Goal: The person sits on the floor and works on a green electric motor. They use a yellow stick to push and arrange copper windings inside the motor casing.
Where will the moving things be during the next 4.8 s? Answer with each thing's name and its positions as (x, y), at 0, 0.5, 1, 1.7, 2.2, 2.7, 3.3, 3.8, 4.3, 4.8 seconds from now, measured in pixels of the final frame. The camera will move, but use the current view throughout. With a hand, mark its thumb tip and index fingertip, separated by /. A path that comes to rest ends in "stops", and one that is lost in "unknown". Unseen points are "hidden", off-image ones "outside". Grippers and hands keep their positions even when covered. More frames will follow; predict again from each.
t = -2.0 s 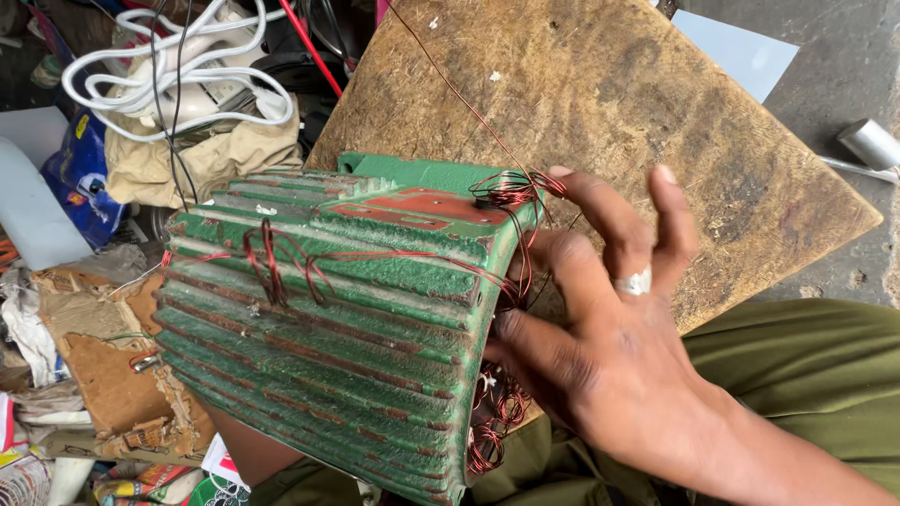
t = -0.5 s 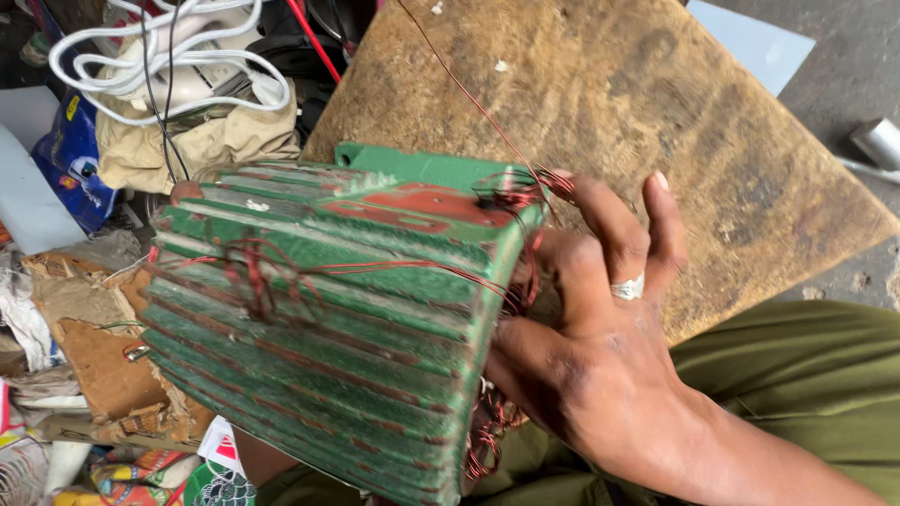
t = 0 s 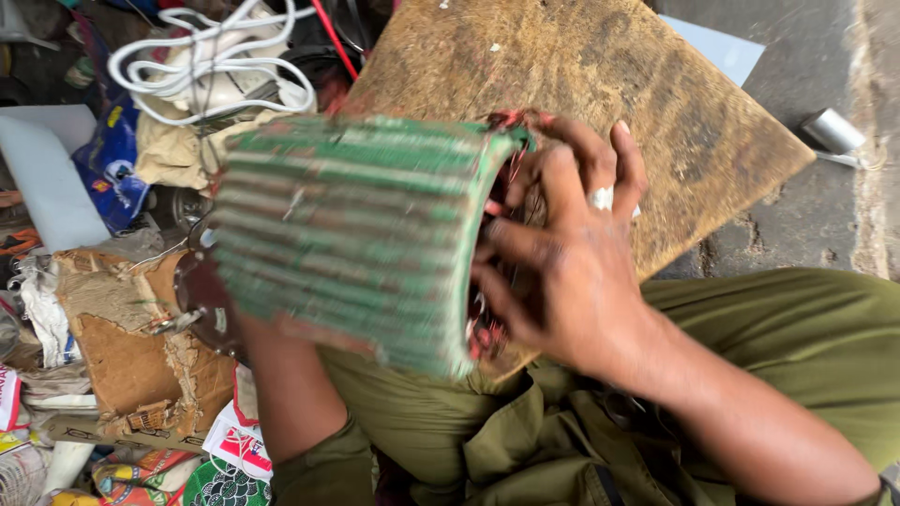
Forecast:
green ribbed electric motor: (359, 242) (367, 237) (374, 233) (282, 409) (277, 414) (322, 431) (291, 408) (263, 431) stops
right hand: (473, 273)/(481, 248) (459, 323)/(454, 278) (649, 385)/(652, 381) outside (844, 484)/(885, 450) (825, 456)/(874, 423) outside/(839, 487) (735, 504)/(794, 496) outside outside

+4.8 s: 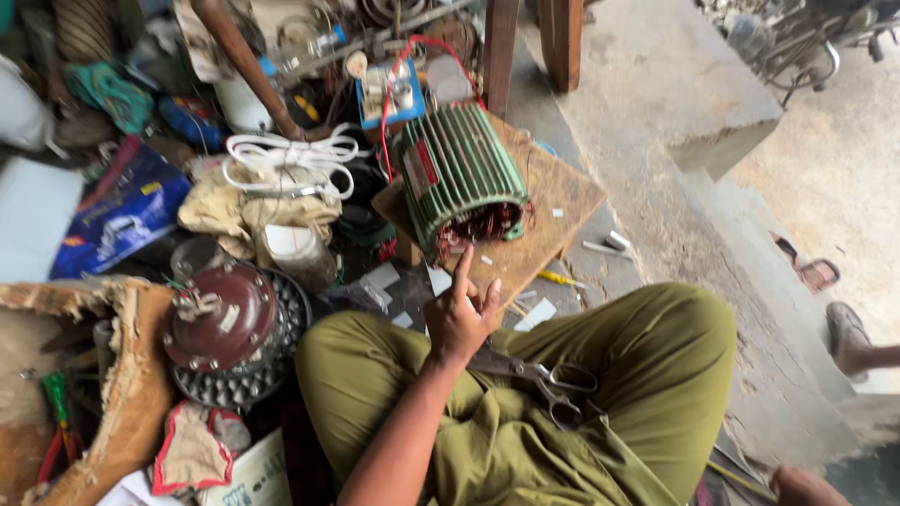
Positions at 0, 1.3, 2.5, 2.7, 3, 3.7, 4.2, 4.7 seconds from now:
green ribbed electric motor: (458, 176) (476, 168) stops
thin yellow stick: (740, 479) (575, 262) (549, 271) (564, 278) (526, 287) (564, 285) (498, 324) (541, 298)
left hand: (495, 284)/(466, 248) (507, 272)/(462, 218) (496, 256)/(468, 216) (493, 256)/(467, 219) (481, 248)/(468, 235) (473, 215)/(438, 202) (475, 219)/(438, 204) (474, 212)/(438, 212)
right hand: outside/(757, 486) (505, 234)/(495, 221) (493, 237)/(482, 218) (501, 234)/(486, 213) (487, 241)/(477, 214) (499, 222)/(488, 202) (494, 245)/(476, 205) (498, 237)/(482, 212)

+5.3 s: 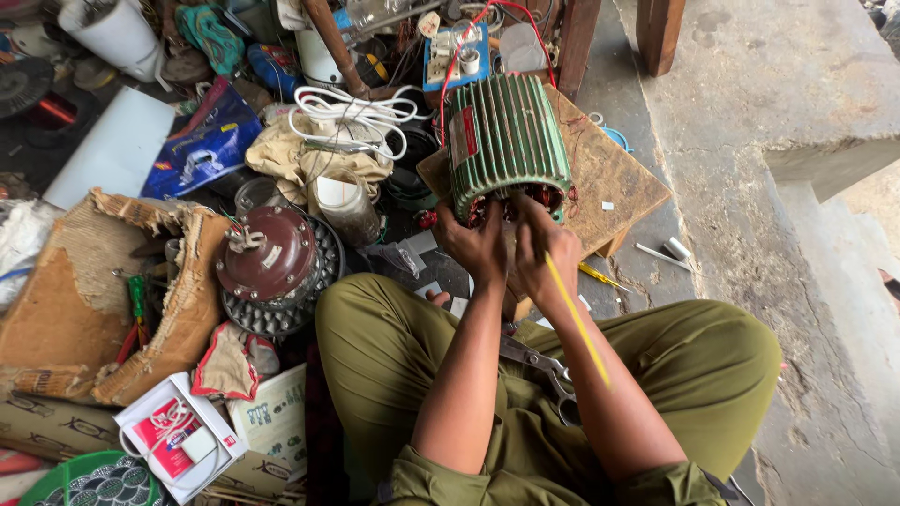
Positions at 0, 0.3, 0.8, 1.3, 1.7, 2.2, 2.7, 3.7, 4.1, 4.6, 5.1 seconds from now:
thin yellow stick: (565, 298) (567, 295) (541, 265) (582, 247) (579, 257) (564, 258) (574, 292) (536, 305) (502, 306) (562, 293) (529, 275)
right hand: (524, 222)/(515, 195) (521, 221)/(512, 196) (512, 212)/(505, 191) (519, 205)/(511, 189) (522, 204)/(516, 192) (520, 203)/(516, 195) (516, 212)/(511, 196) (504, 215)/(501, 192) (509, 232)/(501, 196) (521, 225)/(516, 197) (507, 211)/(504, 195)

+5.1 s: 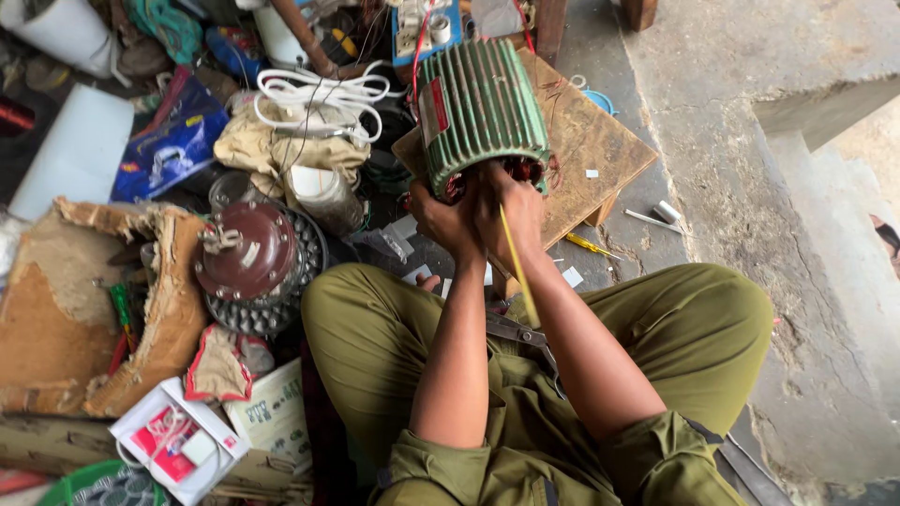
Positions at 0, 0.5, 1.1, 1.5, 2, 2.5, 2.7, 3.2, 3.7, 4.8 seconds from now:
thin yellow stick: (513, 253) (550, 262) (465, 261) (532, 276) (563, 264) (527, 255) (570, 268) (517, 260) (545, 274) (581, 258)
right hand: (486, 188)/(482, 172) (496, 189)/(486, 171) (480, 191)/(476, 166) (493, 197)/(480, 171) (495, 190)/(483, 171) (490, 179)/(484, 161) (506, 176)/(500, 161) (490, 184)/(483, 168) (492, 190)/(484, 168) (501, 184)/(494, 177)

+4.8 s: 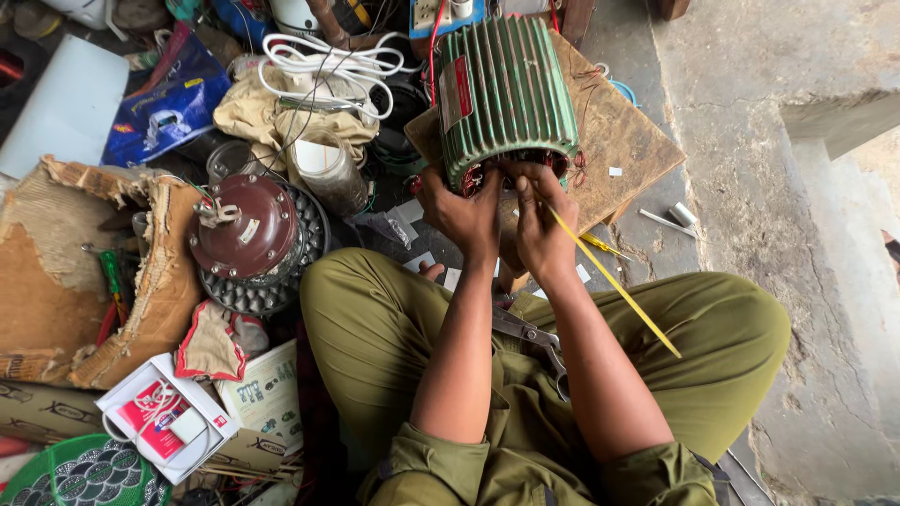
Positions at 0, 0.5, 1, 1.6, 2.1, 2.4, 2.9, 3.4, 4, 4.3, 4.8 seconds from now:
green ribbed electric motor: (506, 96) (506, 97) (506, 96) (505, 96) (507, 97) (506, 95) (506, 98) (507, 100) (504, 106) (504, 105) (491, 114)
thin yellow stick: (599, 267) (540, 270) (582, 263) (585, 269) (518, 252) (592, 265) (541, 249) (665, 345) (582, 176) (514, 145) (421, 185)
left hand: (492, 169)/(452, 167) (493, 163)/(452, 172) (495, 166)/(453, 167) (496, 163)/(457, 168) (495, 165)/(451, 165) (496, 163)/(454, 169) (497, 164)/(450, 167) (501, 178)/(455, 167) (428, 24)/(458, 20) (427, 12)/(463, 22) (383, 87)/(428, 73)
right hand: (520, 181)/(513, 173) (510, 182)/(500, 165) (520, 175)/(515, 164) (526, 178)/(521, 161) (501, 171)/(500, 151) (518, 171)/(515, 153) (509, 175)/(505, 153) (575, 250)/(561, 232) (584, 184)/(594, 129) (569, 168)/(579, 110) (554, 132)/(561, 83)

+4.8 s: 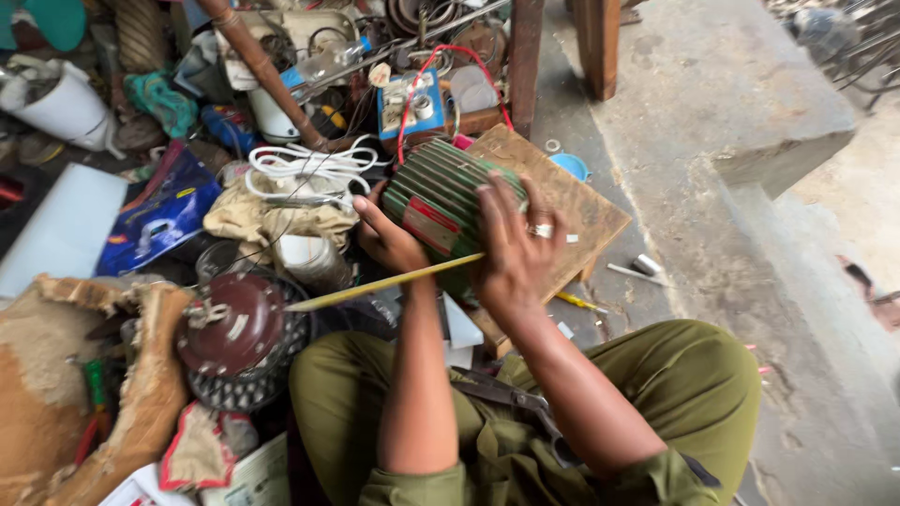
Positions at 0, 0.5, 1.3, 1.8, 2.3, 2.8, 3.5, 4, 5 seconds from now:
green ribbed electric motor: (450, 211) (445, 215) (491, 198) (501, 195) (499, 204) (499, 213) (496, 229) (492, 226) (496, 222)
thin yellow stick: (394, 280) (451, 289) (675, 143) (663, 423) (569, 375) (574, 368) (537, 339) (556, 373) (587, 351)
left hand: (355, 198)/(394, 179) (360, 226)/(383, 205) (530, 307)/(516, 282) (527, 270)/(514, 253) (521, 262)/(511, 271) (517, 275)/(508, 266) (515, 270)/(508, 264) (521, 279)/(504, 270) (523, 265)/(516, 261)
right hand: (506, 222)/(503, 185) (500, 196)/(497, 160) (626, 130)/(614, 128) (565, 322)/(570, 312) (527, 275)/(526, 261) (520, 273)/(513, 255) (535, 264)/(529, 250) (526, 291)/(515, 254) (536, 262)/(527, 244)

